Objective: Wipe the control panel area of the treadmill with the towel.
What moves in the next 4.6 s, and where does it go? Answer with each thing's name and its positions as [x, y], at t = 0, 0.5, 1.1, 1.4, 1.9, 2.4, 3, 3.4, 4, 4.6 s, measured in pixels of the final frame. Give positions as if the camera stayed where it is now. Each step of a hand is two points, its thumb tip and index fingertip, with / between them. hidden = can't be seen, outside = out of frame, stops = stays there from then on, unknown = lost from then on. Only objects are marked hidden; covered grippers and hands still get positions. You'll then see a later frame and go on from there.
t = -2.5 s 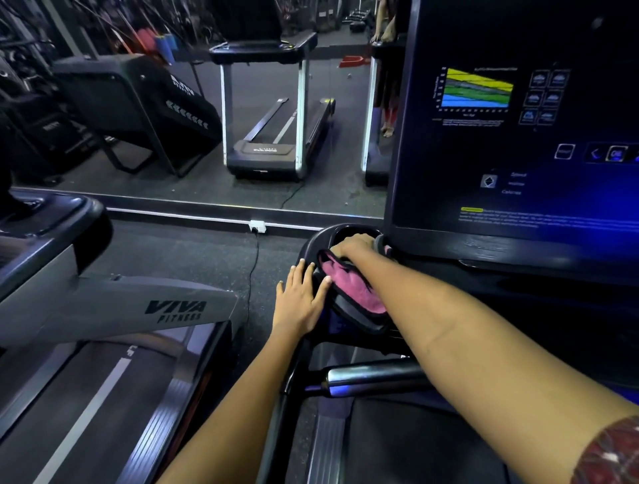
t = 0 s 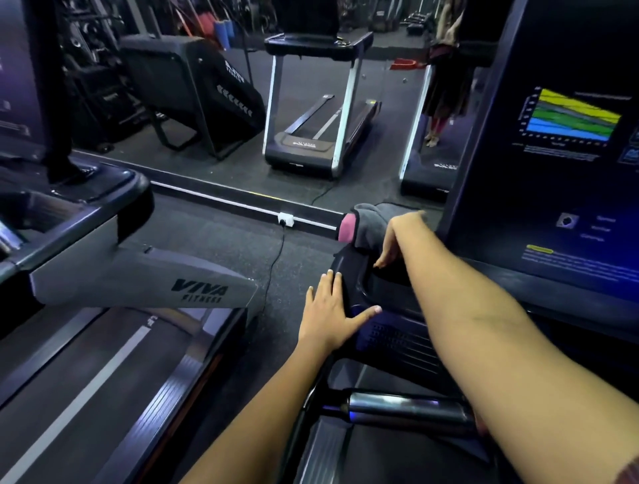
grey and pink towel: [365, 226] [363, 231] [370, 210] [381, 218] [454, 426] [418, 429] [435, 436] [393, 434] [391, 443] [412, 432]
left hand: [379, 309]/[335, 270] [380, 309]/[336, 267] [376, 308]/[335, 269] [369, 308]/[335, 269] [365, 306]/[335, 271] [365, 306]/[334, 272] [356, 303]/[334, 272] [355, 301]/[335, 272] [356, 303]/[335, 272] [354, 298]/[336, 273]
right hand: [352, 240]/[382, 247] [375, 248]/[401, 250] [380, 191]/[391, 181] [401, 207]/[384, 164] [400, 419]/[381, 381] [361, 436]/[358, 377] [404, 474]/[397, 398] [330, 477]/[341, 395] [335, 417]/[345, 394] [334, 419]/[386, 391]

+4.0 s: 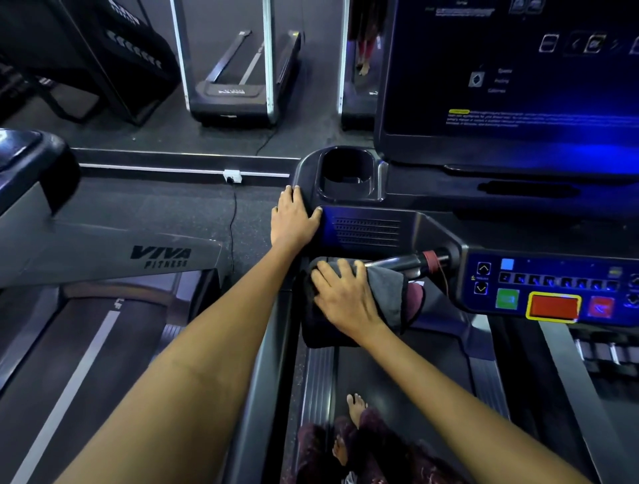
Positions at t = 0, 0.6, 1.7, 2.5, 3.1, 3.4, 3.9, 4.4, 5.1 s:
grey and pink towel: [367, 299] [382, 286] [403, 297] [438, 299] [432, 318] [393, 378] [376, 328] [377, 325] [361, 340]
right hand: [318, 293]/[323, 277] [318, 293]/[357, 267] [361, 295]/[357, 265] [401, 293]/[411, 254] [394, 311]/[425, 265] [410, 333]/[416, 311] [431, 293]/[412, 289] [418, 288]/[410, 288] [395, 297]/[396, 299]

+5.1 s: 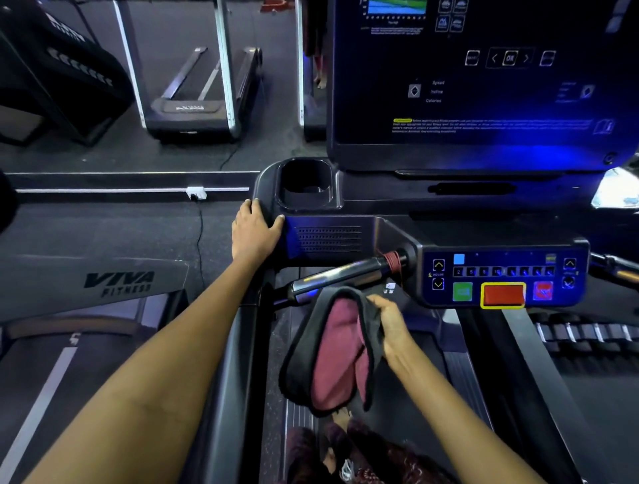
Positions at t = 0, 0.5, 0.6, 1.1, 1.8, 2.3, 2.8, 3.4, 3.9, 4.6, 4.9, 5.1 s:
grey and pink towel: [332, 347] [312, 365] [305, 375] [320, 382] [372, 301] [378, 297] [395, 299] [409, 296] [390, 308] [515, 381] outside outside
left hand: [280, 214]/[254, 200] [283, 212]/[256, 203] [283, 212]/[256, 203] [283, 214]/[256, 202] [279, 218]/[253, 199] [290, 232]/[283, 208] [329, 307]/[315, 260] [330, 313]/[314, 261] [342, 271]/[345, 275] [481, 305]/[490, 319] [638, 371]/[621, 391] outside
right hand: [362, 301]/[361, 302] [331, 317]/[331, 315] [316, 322]/[316, 320] [328, 319]/[334, 323] [332, 307]/[326, 275] [337, 298]/[332, 266] [358, 303]/[355, 262] [364, 290]/[365, 257] [355, 311]/[339, 266] [534, 330]/[533, 334] outside outside

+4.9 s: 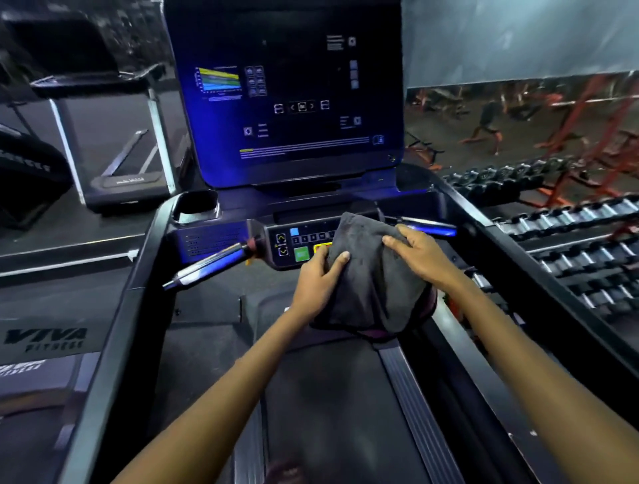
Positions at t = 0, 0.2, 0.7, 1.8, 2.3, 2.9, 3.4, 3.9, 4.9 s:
grey and pink towel: [373, 277] [404, 283] [449, 235] [433, 189] [431, 185] [438, 185] [427, 179] [425, 178] [433, 182]
left hand: [348, 253]/[339, 266] [371, 245]/[359, 254] [414, 199]/[401, 207] [407, 182]/[406, 189] [411, 190]/[407, 200] [417, 212]/[398, 189] [417, 208]/[399, 181] stops
right hand: [382, 237]/[381, 242] [410, 233]/[411, 236] [447, 193]/[455, 201] [421, 165]/[420, 163] [396, 181]/[403, 172] [409, 185]/[399, 180] [396, 180]/[387, 173] [394, 176]/[387, 170] [406, 180]/[400, 171]

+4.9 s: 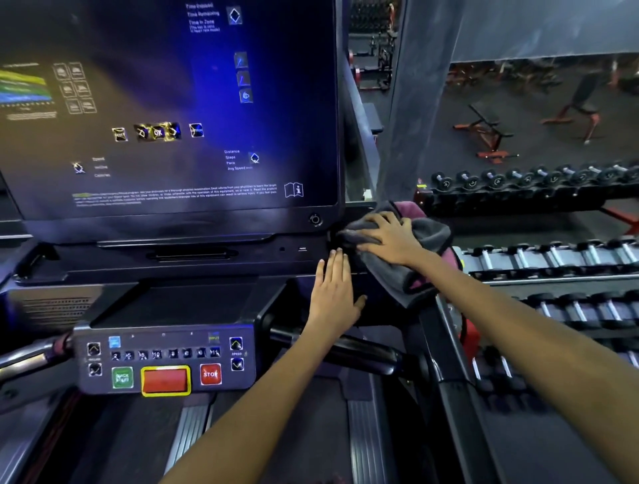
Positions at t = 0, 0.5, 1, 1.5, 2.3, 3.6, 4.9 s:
grey and pink towel: [401, 250] [414, 265] [415, 278] [377, 277] [384, 277] [382, 288] [405, 287]
left hand: [364, 291]/[342, 249] [360, 293]/[342, 256] [354, 325]/[330, 319] [347, 345]/[330, 332] [353, 353]/[329, 328] [349, 364]/[332, 326] [342, 370]/[331, 328]
right hand: [358, 242]/[357, 222] [371, 256]/[370, 233] [368, 268]/[361, 246] [339, 294]/[318, 283] [346, 307]/[326, 294] [369, 327]/[348, 321] [373, 304]/[352, 304]

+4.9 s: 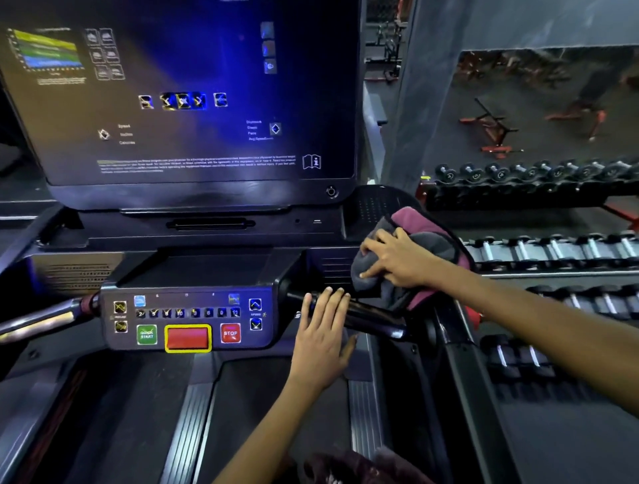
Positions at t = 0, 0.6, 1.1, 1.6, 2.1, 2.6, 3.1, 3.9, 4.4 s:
grey and pink towel: [414, 259] [428, 262] [442, 257] [447, 261] [442, 275] [436, 249] [430, 232] [458, 300] [469, 325]
left hand: [353, 335]/[343, 295] [358, 288]/[336, 299] [356, 290]/[334, 305] [357, 291]/[335, 306] [356, 294]/[337, 306] [402, 247]/[389, 210] [403, 228]/[381, 205] [394, 228]/[384, 204] [401, 230]/[386, 207]
right hand: [383, 275]/[362, 276] [400, 277]/[384, 263] [381, 275]/[398, 260] [405, 277]/[404, 272] [416, 264]/[406, 248] [414, 226]/[412, 216] [408, 206]/[404, 197] [436, 286]/[428, 267] [446, 305]/[437, 286]

